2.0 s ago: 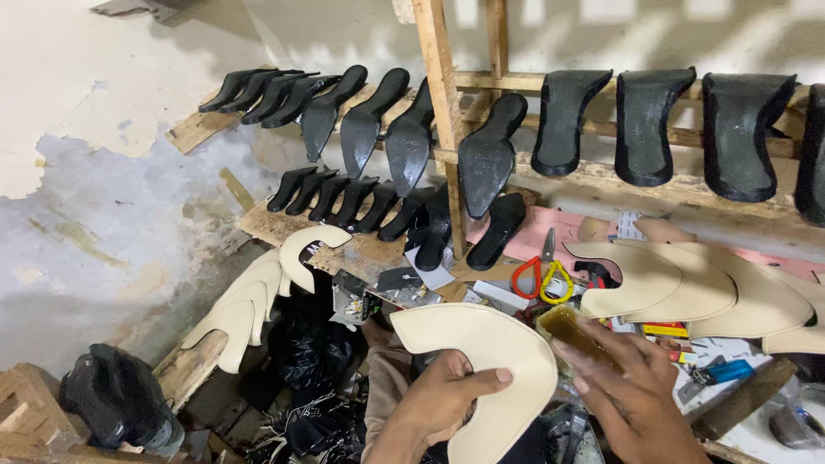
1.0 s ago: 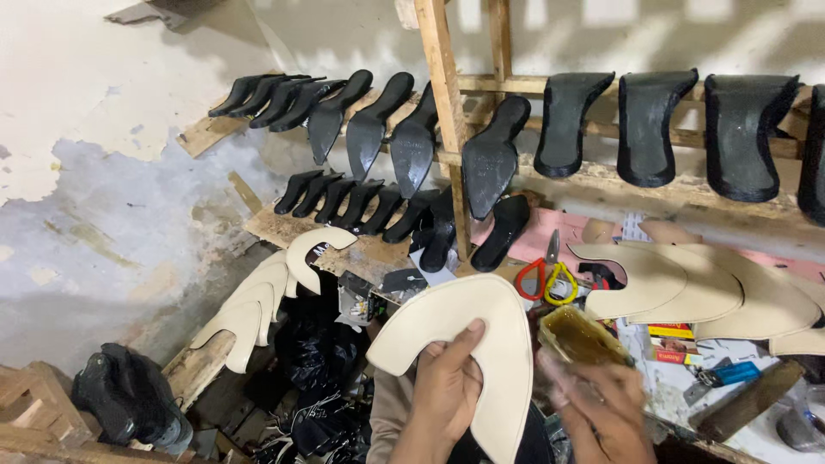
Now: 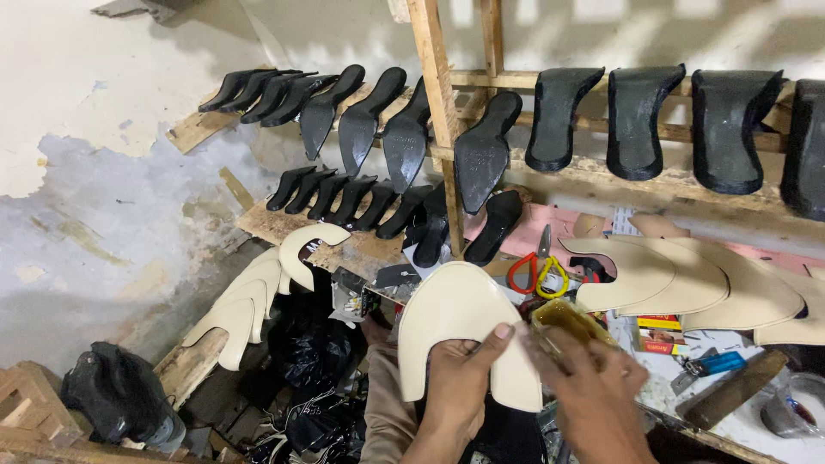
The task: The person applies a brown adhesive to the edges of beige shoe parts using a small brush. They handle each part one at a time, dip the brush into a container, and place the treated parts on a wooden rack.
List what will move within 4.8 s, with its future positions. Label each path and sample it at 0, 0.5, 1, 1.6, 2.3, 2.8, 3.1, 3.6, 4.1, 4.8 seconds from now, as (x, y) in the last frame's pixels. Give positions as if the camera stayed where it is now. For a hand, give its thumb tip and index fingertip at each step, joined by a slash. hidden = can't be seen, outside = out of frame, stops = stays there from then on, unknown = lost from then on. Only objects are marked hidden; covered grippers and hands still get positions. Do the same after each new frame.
beige U-shaped shoe upper: (462, 309) (402, 305) (541, 249) (550, 268) (572, 269) stops
left hand: (496, 325)/(495, 312) (436, 301)/(436, 294) (533, 275)/(528, 254) (539, 275)/(530, 263) outside outside outside outside outside outside
right hand: (575, 403)/(527, 347) (537, 405)/(499, 354) (601, 410)/(590, 376) outside outside outside outside outside outside outside

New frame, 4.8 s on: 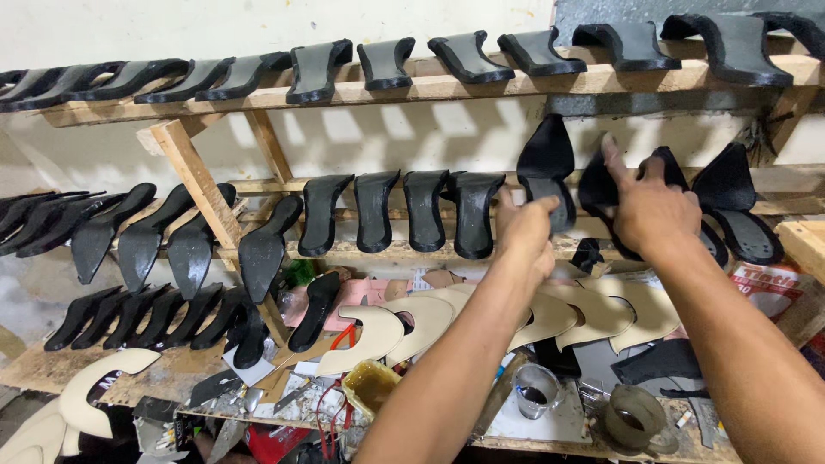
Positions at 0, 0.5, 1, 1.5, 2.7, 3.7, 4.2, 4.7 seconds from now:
black pointed mule shoe: (320, 213) (320, 213) (320, 213) (320, 213) (320, 213) (320, 170) (335, 201) (325, 211)
black pointed mule shoe: (374, 210) (374, 210) (374, 210) (374, 210) (391, 172) (382, 207) stops
black pointed mule shoe: (424, 209) (424, 209) (422, 188) (441, 179) (444, 203) (434, 190) (427, 189) (429, 206)
black pointed mule shoe: (473, 214) (473, 214) (473, 214) (478, 207) (481, 185) (496, 199) stops
black pointed mule shoe: (548, 171) (551, 197) (558, 186) (557, 207) (557, 207) (557, 207) (557, 207) hidden
left hand: (555, 203)/(502, 187) (568, 216)/(548, 205) (451, 190)/(440, 176) (443, 191)/(432, 182) (400, 196)/(392, 186) (331, 194)/(326, 195) (335, 213)/(329, 204) (248, 327)/(242, 307)
right hand: (626, 213)/(616, 142) (594, 221)/(617, 149) (510, 194)/(517, 146) (466, 205)/(501, 134) (482, 213)/(494, 158) (424, 216)/(433, 171) (414, 226)/(417, 177) (446, 380)/(402, 347)

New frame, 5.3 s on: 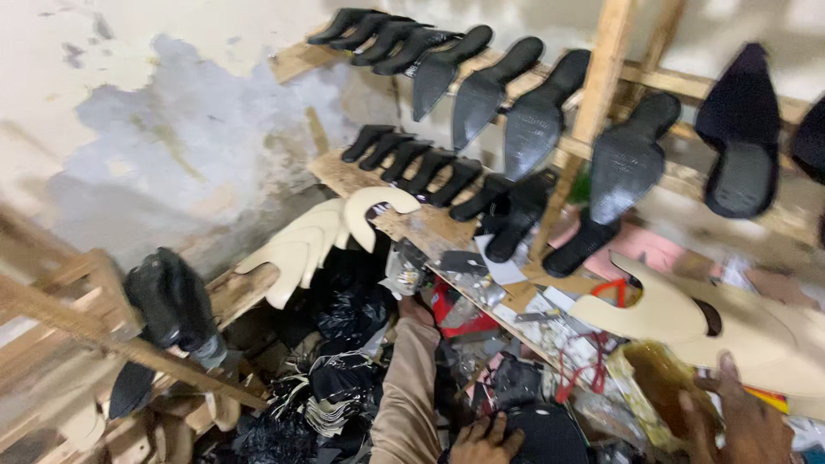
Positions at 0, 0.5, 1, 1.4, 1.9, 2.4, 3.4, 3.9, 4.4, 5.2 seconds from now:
beige U-shaped shoe upper: hidden (546, 411) (556, 410) (561, 454) outside outside (594, 448) outside outside (598, 429)
left hand: (518, 455)/(522, 431) (511, 431)/(515, 421) (539, 407)/(539, 406) (560, 410)/(561, 394) (610, 436)/(613, 400) (619, 432)/(624, 390) (578, 413)/(577, 390) (607, 447)/(612, 428) (601, 424)/(605, 409) (605, 454)/(608, 436)
right hand: (688, 406)/(720, 362) (647, 435)/(676, 371) (597, 450)/(639, 371) (670, 428)/(681, 385) (666, 454)/(643, 396) outside/(636, 418) (651, 421)/(662, 386) (669, 456)/(636, 403) outside/(636, 424) (670, 454)/(626, 406)

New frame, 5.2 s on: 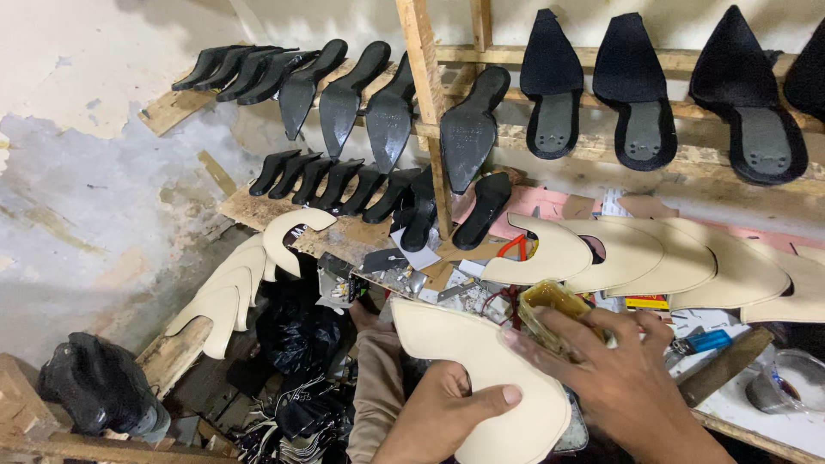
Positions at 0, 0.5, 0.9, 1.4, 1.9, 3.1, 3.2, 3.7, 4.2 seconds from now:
beige U-shaped shoe upper: (505, 371) (471, 341) (461, 325) (501, 350) (464, 316) (462, 309) (470, 309) (425, 296) (502, 222)
left hand: (512, 390)/(518, 375) (463, 344)/(466, 331) (474, 356)/(472, 340) (503, 384)/(513, 361) (470, 342)/(478, 325) (499, 352)/(508, 345) (509, 353)/(517, 349) (462, 312)/(476, 301) (527, 264)/(532, 261)
right hand: (575, 374)/(525, 344) (582, 382)/(547, 336) (576, 346)/(589, 324) (584, 366)/(544, 329) (576, 374)/(531, 352) (582, 367)/(535, 331) (578, 377)/(529, 331) (563, 388)/(523, 349) (574, 389)/(547, 339)

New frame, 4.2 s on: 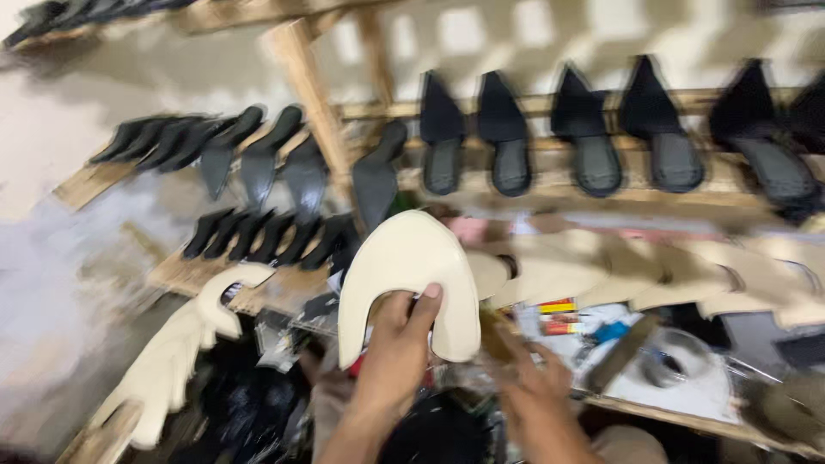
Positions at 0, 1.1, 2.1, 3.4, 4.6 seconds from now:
beige U-shaped shoe upper: (412, 255) outside hidden hidden hidden
beige U-shaped shoe upper: hidden hidden hidden (404, 398) (423, 415)
left hand: (438, 289)/(446, 286) outside (421, 455)/(414, 418) (394, 441)/(368, 389) (411, 409)/(412, 394)
right hand: (510, 400)/(478, 356) (525, 384)/(514, 344) (510, 370)/(502, 317) (500, 365)/(495, 333) (514, 387)/(526, 363)

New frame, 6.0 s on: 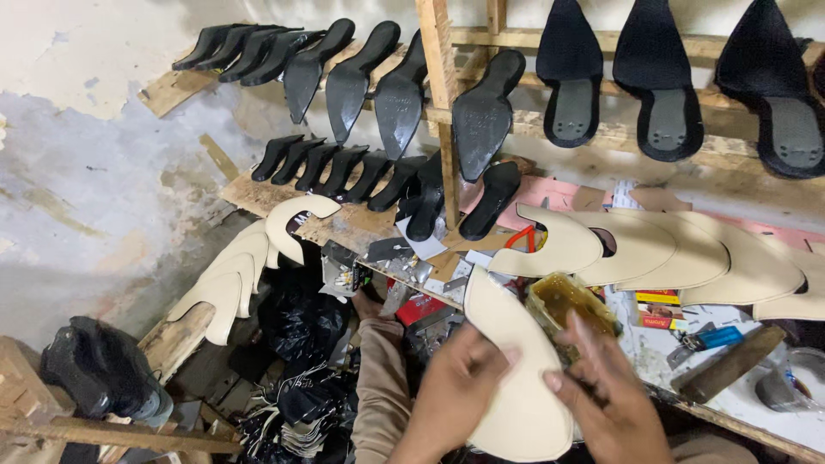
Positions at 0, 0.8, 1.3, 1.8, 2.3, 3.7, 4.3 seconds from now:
beige U-shaped shoe upper: (528, 387) (535, 390) (531, 390) (488, 336) (511, 357) (474, 317) (493, 324)
left hand: (514, 358)/(512, 336) (525, 380)/(531, 352) (510, 364)/(516, 333) (489, 345)/(496, 341) (507, 371)/(499, 388) (487, 337)/(490, 330) (494, 351)/(506, 348)
right hand: (555, 385)/(567, 324) (579, 361)/(543, 325) (594, 382)/(544, 349) (561, 351)/(564, 300) (581, 368)/(553, 333) (565, 345)/(581, 328) (587, 373)/(540, 328)

